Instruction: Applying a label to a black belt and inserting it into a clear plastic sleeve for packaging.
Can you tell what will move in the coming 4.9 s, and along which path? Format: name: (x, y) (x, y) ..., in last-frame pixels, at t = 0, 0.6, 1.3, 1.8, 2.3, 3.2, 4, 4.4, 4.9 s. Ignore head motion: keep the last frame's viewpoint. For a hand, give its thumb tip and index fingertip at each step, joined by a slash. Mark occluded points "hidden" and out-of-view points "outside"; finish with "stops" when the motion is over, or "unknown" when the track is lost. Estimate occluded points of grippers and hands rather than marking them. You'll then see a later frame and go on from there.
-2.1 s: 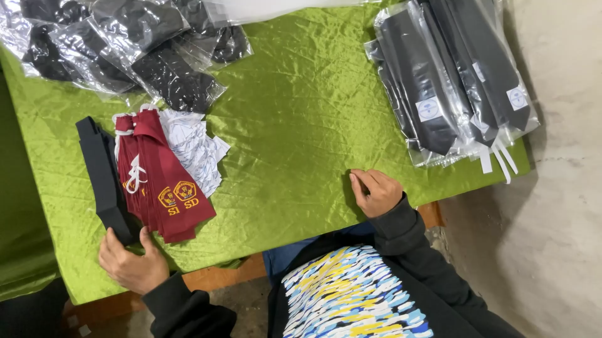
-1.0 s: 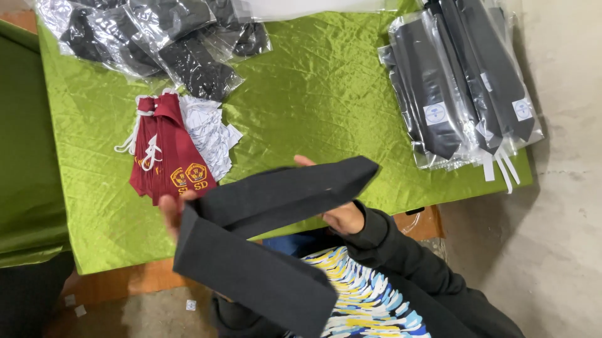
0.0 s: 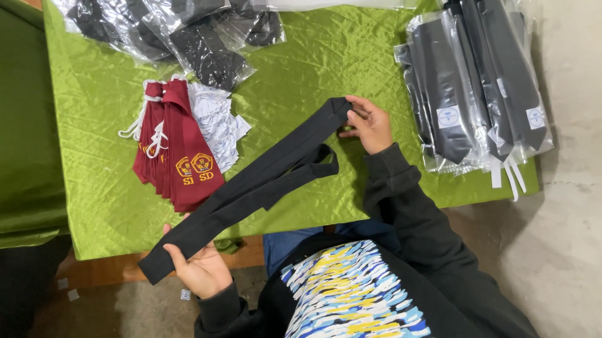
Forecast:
black necktie-shaped fabric belt: (252, 184) (254, 186) (256, 185) (251, 194) (242, 188) (240, 191) (244, 201) (276, 189) (277, 189)
left hand: (165, 245)/(165, 226) (157, 255)/(165, 228) (192, 246)/(156, 232) (159, 251)/(154, 229) (125, 256)/(121, 248) (103, 281)/(102, 267) (106, 300)/(108, 284) (172, 295)/(180, 277) (170, 293)/(171, 277)
right hand: (348, 113)/(346, 98) (318, 166)/(323, 156) (362, 168)/(343, 160) (355, 173)/(348, 150) (373, 165)/(361, 142) (335, 122)/(342, 110) (354, 97)/(363, 103) (365, 79)/(373, 79) (344, 118)/(354, 122)

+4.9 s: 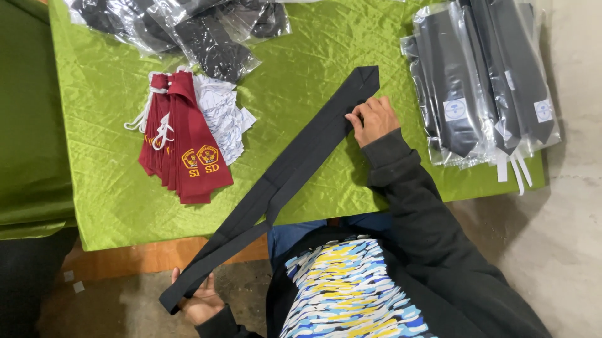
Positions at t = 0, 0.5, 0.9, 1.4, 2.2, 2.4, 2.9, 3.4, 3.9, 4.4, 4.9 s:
left hand: (174, 286)/(175, 271) (193, 283)/(176, 271) (168, 288)/(171, 274) (171, 297)/(160, 282) (184, 291)/(180, 291) (182, 290)/(181, 290) (182, 290)/(181, 291) (181, 298)/(175, 295) (177, 295)/(174, 297) (180, 296)/(177, 300) (180, 302)/(173, 300)
right hand: (348, 113)/(357, 116) (348, 92)/(355, 91) (298, 178)/(291, 156) (304, 171)/(301, 145) (326, 146)/(328, 121) (328, 145)/(329, 121) (332, 143)/(329, 121) (270, 224)/(260, 192) (297, 184)/(295, 149) (339, 121)/(343, 93) (326, 136)/(332, 103)

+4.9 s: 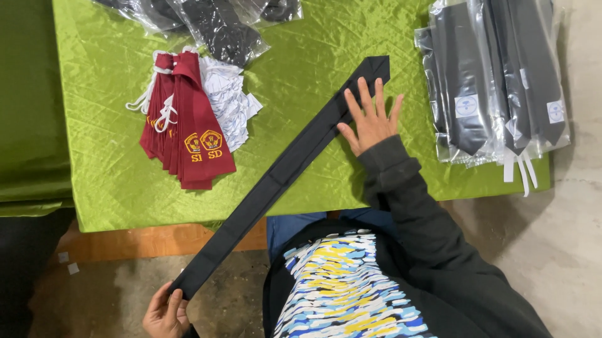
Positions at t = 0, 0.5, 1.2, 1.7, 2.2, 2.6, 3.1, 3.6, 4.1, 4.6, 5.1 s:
black necktie-shaped fabric belt: (284, 172) (279, 176) (296, 161) (296, 159) (298, 157) (299, 156) (280, 175) (311, 153) (330, 125) (333, 121) (337, 121)
left hand: (178, 287)/(171, 284) (170, 304)/(159, 294) (217, 277)/(203, 262) (219, 246)/(215, 233) (214, 240)/(223, 239) (223, 243)/(253, 222) (190, 265)/(169, 266) (271, 207)/(227, 201) (298, 183)/(280, 162) (298, 180)/(292, 166) (288, 178)/(283, 164)
right hand: (335, 127)/(343, 93) (261, 235)/(250, 206) (234, 277)/(218, 259) (238, 244)/(231, 243) (260, 193)/(261, 202) (260, 199)/(263, 206) (255, 207)/(255, 211) (265, 227)/(259, 210) (348, 107)/(345, 111) (357, 97)/(373, 82) (367, 89)/(389, 71)

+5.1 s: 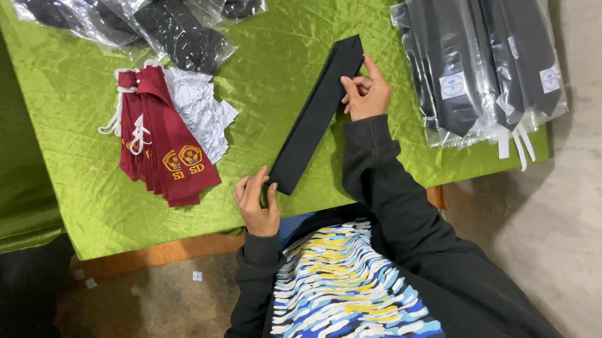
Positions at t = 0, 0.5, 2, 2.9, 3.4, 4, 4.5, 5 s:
left hand: (272, 183)/(265, 169) (278, 186)/(271, 170) (321, 196)/(312, 174) (318, 195)/(313, 175) (310, 198)/(308, 182) (309, 203)/(304, 187) (320, 195)/(311, 178) (308, 188)/(298, 174)
right hand: (344, 77)/(366, 54) (344, 69)/(360, 64) (337, 74)/(342, 59) (319, 121)/(318, 83) (326, 86)/(330, 51) (326, 86)/(329, 52) (313, 189)/(307, 162) (311, 185)/(306, 162)

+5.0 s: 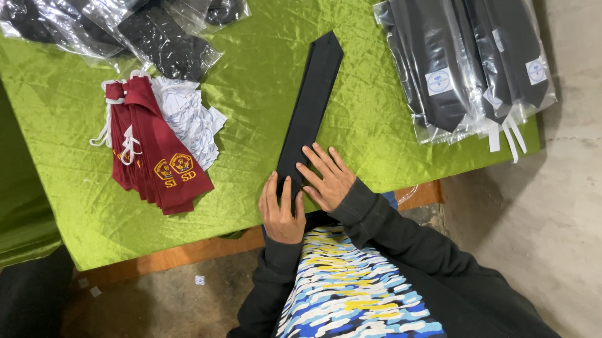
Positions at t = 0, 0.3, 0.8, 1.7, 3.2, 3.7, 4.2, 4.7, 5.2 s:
left hand: (299, 191)/(289, 178) (298, 189)/(288, 177) (295, 189)/(289, 176) (304, 201)/(296, 181) (297, 205)/(296, 188) (296, 205)/(296, 189) (295, 206)/(294, 191) (297, 195)/(293, 183) (285, 192)/(291, 177)
right hand: (303, 187)/(296, 165) (305, 193)/(297, 174) (307, 191)/(299, 177) (313, 143)/(303, 112) (321, 76)/(319, 47) (312, 95)/(314, 61) (315, 85)/(315, 55) (371, 120)/(358, 98) (359, 163)/(350, 154)

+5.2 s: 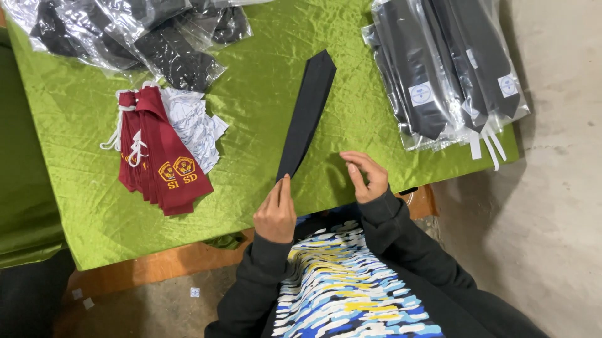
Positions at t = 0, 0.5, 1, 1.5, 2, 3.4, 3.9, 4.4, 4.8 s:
black necktie-shaped fabric belt: (305, 122) (296, 131) (306, 138) (309, 140) (300, 136) (304, 138) (300, 131) (301, 134) (301, 137)
left hand: (282, 192)/(287, 177) (281, 204)/(275, 190) (311, 210)/(294, 192) (313, 215)/(301, 199) (302, 222)/(289, 204) (300, 94)/(277, 80) (298, 82)/(279, 73) (177, 109)/(179, 85) (169, 117)/(174, 97)
right hand: (351, 164)/(342, 157) (310, 181)/(302, 174) (302, 144)/(300, 141) (301, 81)/(301, 81) (294, 77)/(295, 56) (328, 49)/(324, 53) (308, 64)/(302, 63) (306, 67)/(296, 55) (309, 72)/(299, 52)

